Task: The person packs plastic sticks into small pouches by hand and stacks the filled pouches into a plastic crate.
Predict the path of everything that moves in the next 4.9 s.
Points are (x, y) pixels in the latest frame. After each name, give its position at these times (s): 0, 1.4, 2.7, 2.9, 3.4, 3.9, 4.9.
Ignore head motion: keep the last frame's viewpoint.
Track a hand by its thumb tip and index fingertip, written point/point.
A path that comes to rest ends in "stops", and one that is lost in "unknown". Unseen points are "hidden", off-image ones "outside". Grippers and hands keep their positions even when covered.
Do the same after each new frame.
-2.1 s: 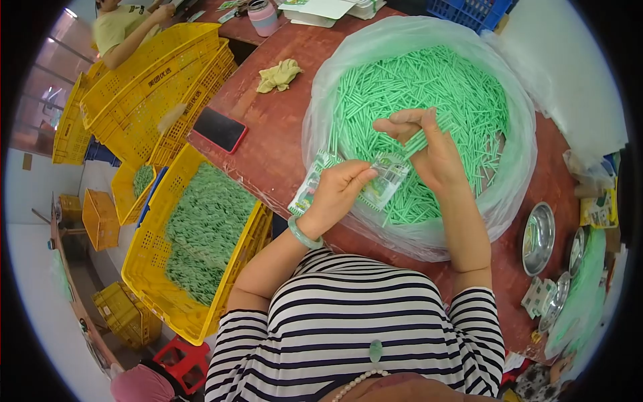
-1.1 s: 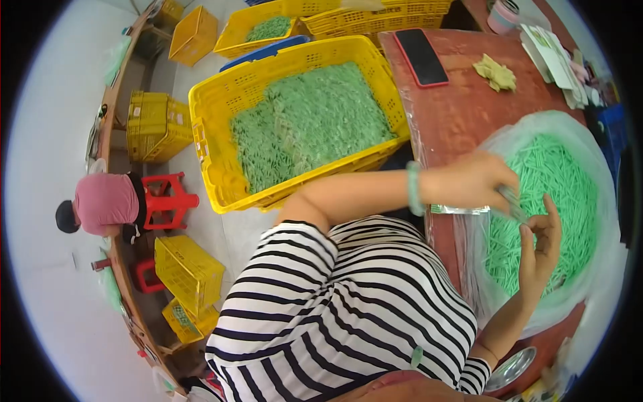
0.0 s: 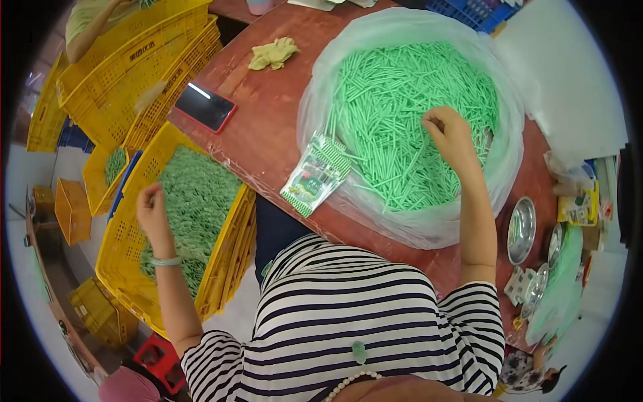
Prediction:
green and white printed pouch: (315, 175) (317, 175) (297, 175) (301, 175) (302, 173) (306, 171) (330, 172)
left hand: (160, 193)/(159, 188) (313, 177)/(297, 165) (285, 165)/(297, 154) (289, 165)/(301, 154) (292, 160)/(300, 148) (296, 159)/(306, 148) (319, 158)/(330, 147)
right hand: (429, 123)/(430, 118) (344, 148)/(344, 143) (465, 145)/(470, 148) (471, 147)/(470, 142) (468, 134)/(473, 127) (463, 146)/(466, 130) (470, 130)/(468, 127)

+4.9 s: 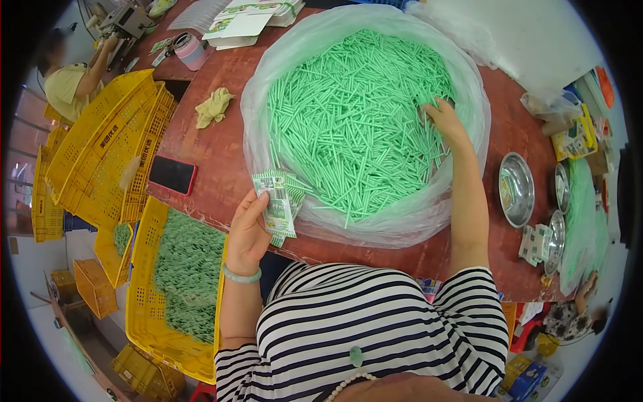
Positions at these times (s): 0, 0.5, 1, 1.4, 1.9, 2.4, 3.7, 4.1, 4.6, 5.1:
green and white printed pouch: (275, 204) (291, 198) (316, 195) (341, 180) (354, 161) (336, 159) (364, 135) (175, 245) hidden hidden
bunch of green plastic sticks: (430, 113) (426, 105) (413, 111) (401, 119) (371, 120) (374, 134) (366, 128) hidden hidden hidden
left hand: (264, 194)/(273, 180) (281, 184)/(289, 171) (310, 180)/(318, 168) (337, 168)/(339, 163) (342, 153)/(351, 144) (338, 151)/(327, 161) (359, 143)/(358, 125) (180, 251)/(178, 245) (195, 293)/(193, 288) (269, 201)/(256, 199)
right hand: (423, 106)/(423, 103) (425, 89)/(415, 85) (415, 83)/(405, 87) (411, 78)/(395, 79) (351, 115)/(344, 101) (355, 132)/(351, 133) (376, 141)/(367, 110) (352, 147)/(337, 132) (373, 127)/(361, 113) (447, 112)/(444, 105)

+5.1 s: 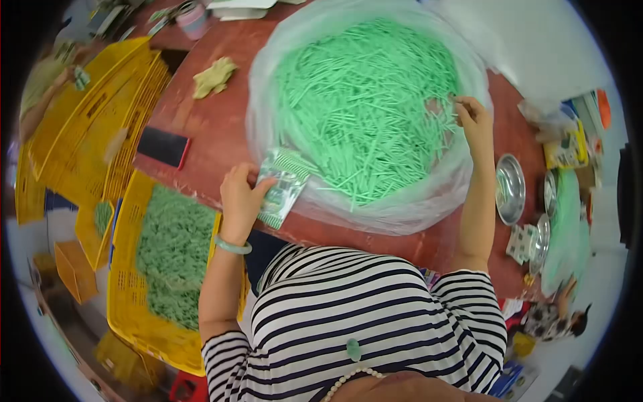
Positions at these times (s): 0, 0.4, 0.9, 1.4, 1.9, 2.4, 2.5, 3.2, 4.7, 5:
green and white printed pouch: (281, 187) (279, 187) (280, 184) (272, 186) (300, 183) (329, 183) (340, 179) (364, 167) (357, 174) (358, 169)
bunch of green plastic sticks: hidden hidden hidden (429, 120) (445, 125) (451, 120) (449, 114) (448, 98) (390, 131) (384, 134)
left hand: (269, 180)/(255, 177) (263, 176)/(260, 166) (266, 178)/(265, 156) (252, 182)/(251, 163) (282, 160)/(291, 151) (324, 162)/(333, 154) (334, 162)/(340, 151) (362, 145)/(369, 139) (347, 157)/(345, 157) (350, 152)/(348, 153)
right hand: (456, 108)/(453, 101) (434, 124)/(441, 126) (427, 136)/(430, 120) (426, 132)/(431, 123) (446, 111)/(440, 112) (463, 99)/(458, 108) (458, 92)/(450, 104) (437, 85)/(422, 75) (393, 97)/(347, 106) (384, 103)/(344, 111)

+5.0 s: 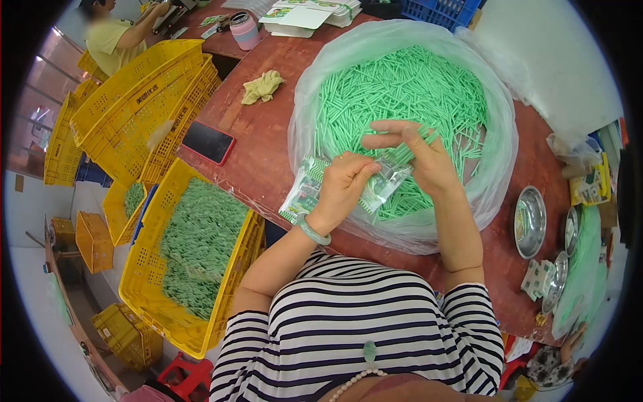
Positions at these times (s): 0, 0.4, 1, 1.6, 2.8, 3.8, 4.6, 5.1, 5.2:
green and white printed pouch: (382, 184) (386, 185) (389, 179) (374, 153) hidden hidden hidden hidden hidden
green and white printed pouch: (303, 191) (303, 191) (303, 191) (303, 191) (303, 191) (288, 185) (312, 190) (316, 191) (328, 189)
bunch of green plastic sticks: (406, 152) (420, 146) (414, 147) hidden hidden hidden hidden hidden hidden
left hand: (377, 168)/(375, 168) (378, 170)/(376, 171) (382, 165)/(383, 162) (387, 159)/(391, 140) (275, 196)/(268, 190) (272, 179)/(277, 174) (297, 178)/(305, 171) (302, 179)/(309, 173) (315, 178)/(324, 172)
right hand: (406, 124)/(373, 129) (427, 118)/(388, 111) (400, 136)/(371, 131) (395, 162)/(384, 140) (451, 140)/(448, 129) (445, 159)/(451, 147) (450, 147)/(453, 144) (462, 145)/(468, 149) (460, 143)/(462, 150)

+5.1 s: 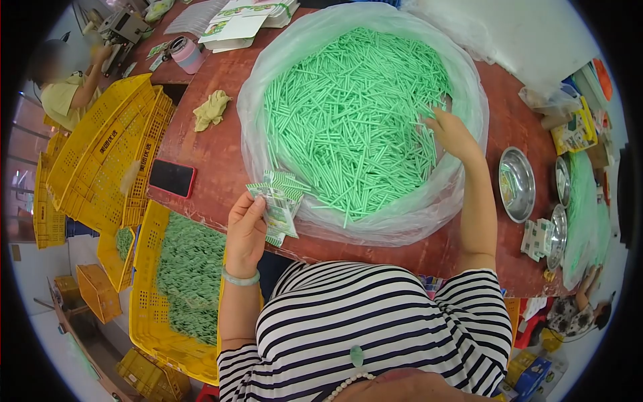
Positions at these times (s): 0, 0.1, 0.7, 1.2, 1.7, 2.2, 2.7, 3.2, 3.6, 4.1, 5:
green and white printed pouch: (274, 209) (285, 205) (383, 136) (345, 100) (348, 169) (354, 169) (356, 146) (336, 133) (154, 245) hidden hidden
bunch of green plastic sticks: (428, 113) (427, 124) (402, 136) (375, 148) (386, 137) (374, 127) (365, 120) hidden hidden hidden hidden
left hand: (260, 198)/(267, 190) (272, 195)/(279, 186) (369, 114)/(370, 125) (321, 91)/(325, 86) (337, 153)/(335, 152) (343, 160)/(340, 159) (342, 138)/(344, 134) (340, 140)/(337, 117) (167, 242)/(162, 232) (194, 301)/(191, 296) (268, 203)/(260, 203)
right hand: (427, 122)/(434, 124) (422, 120)/(427, 127) (346, 167)/(349, 165) (357, 120)/(353, 127) (380, 98)/(361, 108) (381, 93)/(341, 106) (353, 126)/(328, 104) (355, 127)/(340, 103) (327, 149)/(309, 134) (349, 127)/(337, 115) (427, 108)/(428, 108)

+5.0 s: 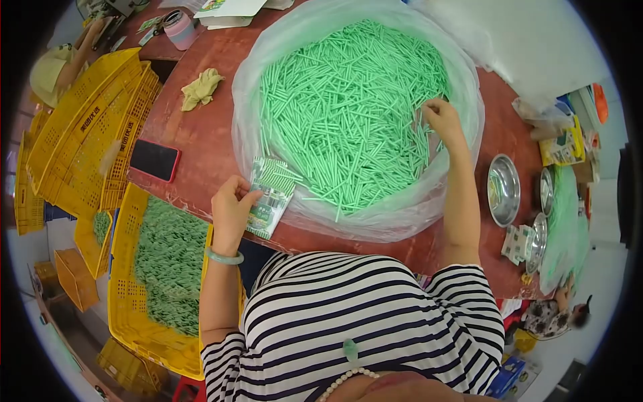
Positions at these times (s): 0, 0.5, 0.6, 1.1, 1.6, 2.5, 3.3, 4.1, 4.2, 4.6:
green and white printed pouch: (269, 197) (254, 200) (241, 199) (267, 213) (298, 198) (328, 174) (341, 159) (329, 151) (318, 160) (137, 261)
bunch of green plastic sticks: hidden hidden hidden (420, 104) (427, 119) (345, 129) (346, 143) hidden hidden hidden
left hand: (257, 192)/(248, 192) (236, 193)/(237, 186) (224, 195)/(227, 190) (256, 191)/(266, 181) (291, 181)/(296, 178) (316, 163)/(315, 160) (333, 144)/(335, 139) (331, 159)/(328, 143) (316, 173)/(311, 159) (142, 262)/(138, 258)
right hand: (425, 108)/(425, 108) (408, 112)/(412, 99) (407, 110)/(413, 99) (413, 102)/(417, 103) (422, 96)/(414, 95) (352, 94)/(315, 114) (343, 132)/(319, 119) (342, 134)/(348, 135) (326, 149)/(328, 146) (318, 145)/(307, 135)

